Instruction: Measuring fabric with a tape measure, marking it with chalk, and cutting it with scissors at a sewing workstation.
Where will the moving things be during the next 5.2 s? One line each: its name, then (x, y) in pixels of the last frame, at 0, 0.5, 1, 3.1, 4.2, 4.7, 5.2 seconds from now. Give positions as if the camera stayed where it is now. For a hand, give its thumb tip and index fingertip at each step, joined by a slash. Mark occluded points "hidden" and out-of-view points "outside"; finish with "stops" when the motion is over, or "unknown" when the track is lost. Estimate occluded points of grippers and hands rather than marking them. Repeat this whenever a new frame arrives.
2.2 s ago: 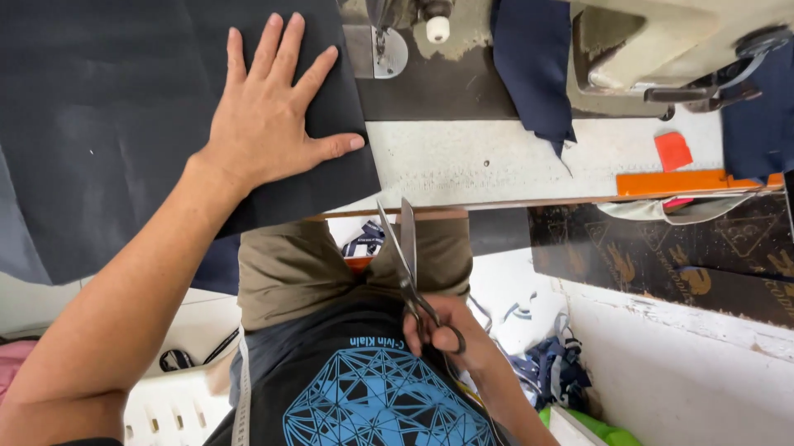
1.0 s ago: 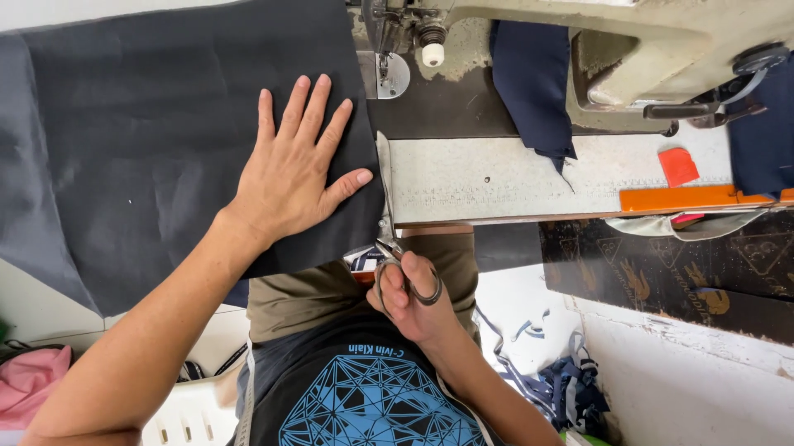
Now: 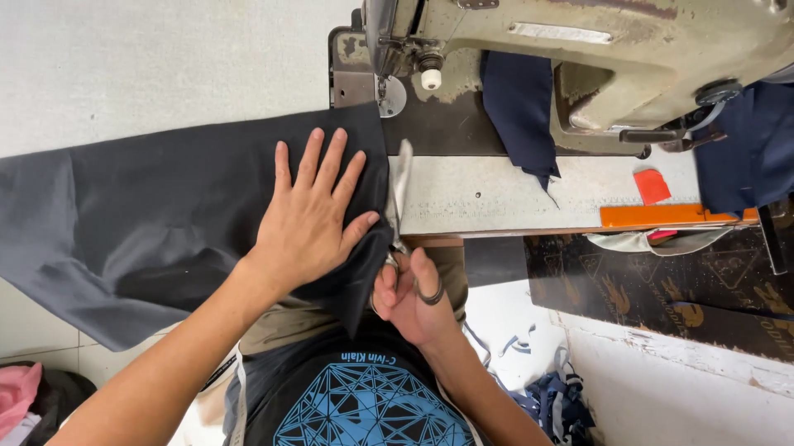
black fabric piece: (198, 217) (204, 235) (279, 247) hidden (92, 104) (145, 96) (147, 117)
metal tailor scissors: (398, 229) (431, 197) (478, 127) (490, 132) stops
left hand: (378, 217)/(362, 152) (367, 232)/(365, 194) (317, 171)/(312, 161) unknown
right hand: (416, 248)/(391, 283) (434, 214)/(431, 248) (484, 179)/(499, 153) (403, 240)/(388, 214) (252, 109)/(245, 70) (246, 119)/(252, 66) (331, 122)/(345, 79)

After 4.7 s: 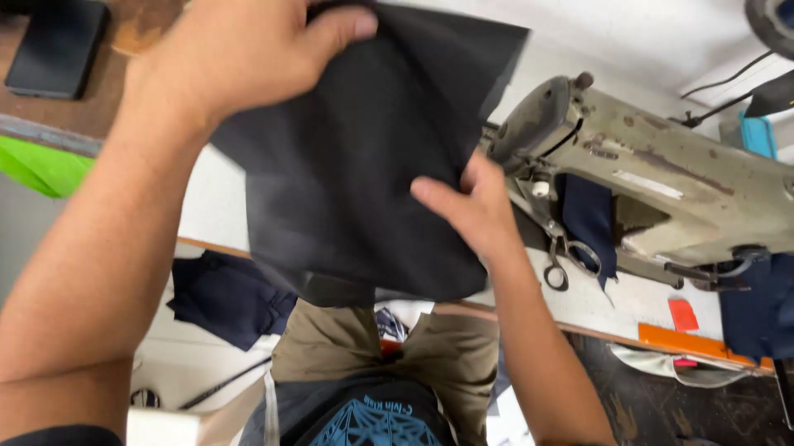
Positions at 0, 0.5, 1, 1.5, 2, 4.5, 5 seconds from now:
black fabric piece: (366, 155) (351, 166) (338, 177) (356, 175) (348, 174) (378, 196) (363, 192)
right hand: (418, 185)/(425, 149) (441, 196)/(458, 167) (421, 309)/(413, 299) (391, 288)/(404, 265) (414, 304)/(421, 279) (410, 281)/(388, 305) (415, 291)/(386, 312)

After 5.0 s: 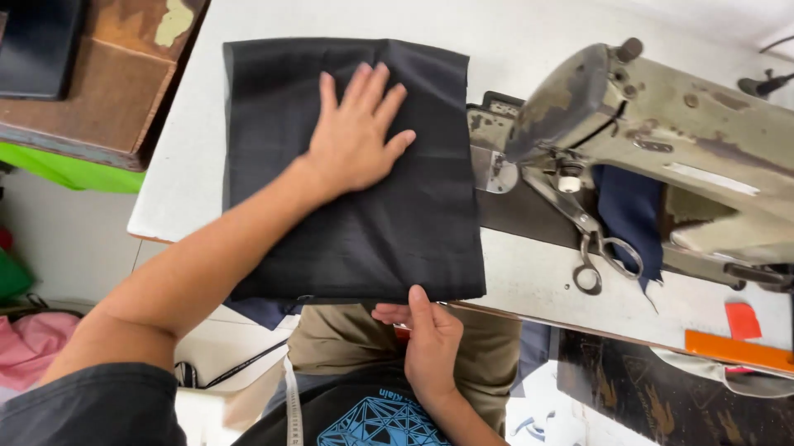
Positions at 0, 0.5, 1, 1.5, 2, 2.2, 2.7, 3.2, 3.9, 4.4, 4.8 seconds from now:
black fabric piece: (355, 180) (303, 179) (307, 163) (278, 174) (296, 175) (285, 179) (290, 181) (286, 173) (320, 166) (329, 157) (326, 158)
left hand: (412, 135)/(400, 86) (220, 80)/(212, 62) (230, 247)/(248, 259) (227, 259)/(229, 259) (249, 266)/(260, 276) (267, 261)/(280, 290) (244, 269)/(263, 270) (262, 272)/(228, 324) (338, 56)/(345, 39) (357, 69)/(339, 16) (358, 68)/(338, 10)
right hand: (414, 289)/(383, 311) (388, 299)/(380, 290) (388, 271)/(387, 248) (297, 250)/(292, 212) (289, 246)/(293, 181) (289, 239)/(290, 169) (276, 150)/(286, 98) (272, 139)/(285, 86) (301, 96)/(319, 43) (355, 8)/(365, 3) (413, 33)/(411, 38)

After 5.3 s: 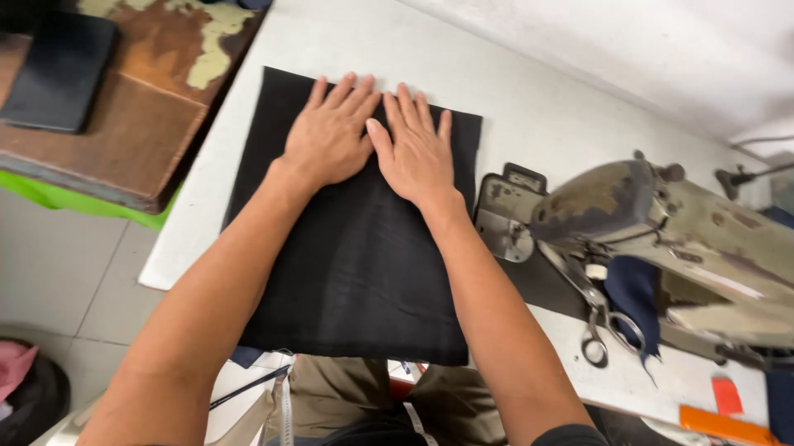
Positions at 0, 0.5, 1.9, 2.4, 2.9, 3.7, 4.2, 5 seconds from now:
black fabric piece: (357, 221) (356, 221) (353, 218) (349, 218) (378, 224) (365, 237) (370, 240) (362, 241)
left hand: (379, 130)/(380, 88) (392, 92)/(400, 57) (376, 118)/(370, 69) (384, 118)/(368, 67) (376, 233)/(384, 191) (276, 305)/(287, 294) (264, 306)/(268, 295) (330, 148)/(327, 143)
right hand: (371, 123)/(388, 92) (356, 138)/(389, 89) (387, 101)/(377, 73) (469, 108)/(467, 114) (501, 284)/(490, 263) (445, 361)/(448, 360) (461, 364)/(460, 360) (478, 291)/(485, 313)

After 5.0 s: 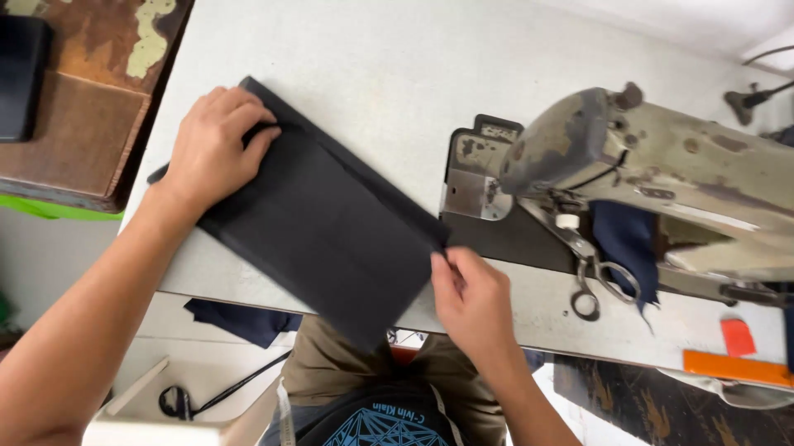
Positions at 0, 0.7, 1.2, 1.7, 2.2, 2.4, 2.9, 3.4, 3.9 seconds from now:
black fabric piece: (313, 217) (317, 230) (309, 253) (306, 262) (307, 255) (306, 249) (305, 253) (309, 256) (309, 263)
left hand: (273, 124)/(267, 118) (232, 143)/(225, 142) (236, 156)/(223, 157) (229, 155)/(223, 171) (231, 152)/(226, 158) (229, 151)/(226, 155) (228, 151)/(227, 158) (226, 152)/(225, 155) (229, 151)/(225, 170)
right hand: (438, 255)/(448, 277) (429, 250)/(442, 269) (429, 271)/(431, 273) (421, 280)/(434, 288) (422, 277)/(440, 294) (426, 274)/(448, 293) (431, 273)/(456, 301) (428, 273)/(460, 310) (428, 274)/(447, 313)

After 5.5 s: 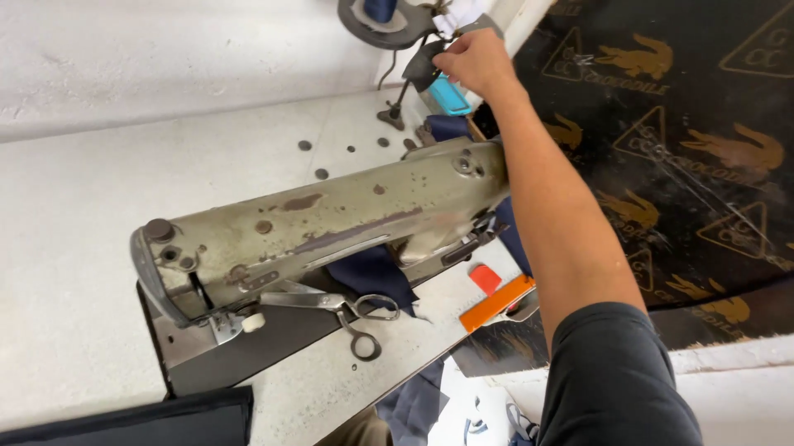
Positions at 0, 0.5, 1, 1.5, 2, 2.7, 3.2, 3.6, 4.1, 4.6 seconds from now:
right hand: (438, 55)/(450, 72) (440, 34)/(433, 44) (167, 301)/(167, 300) outside outside outside outside outside outside outside/(202, 414)

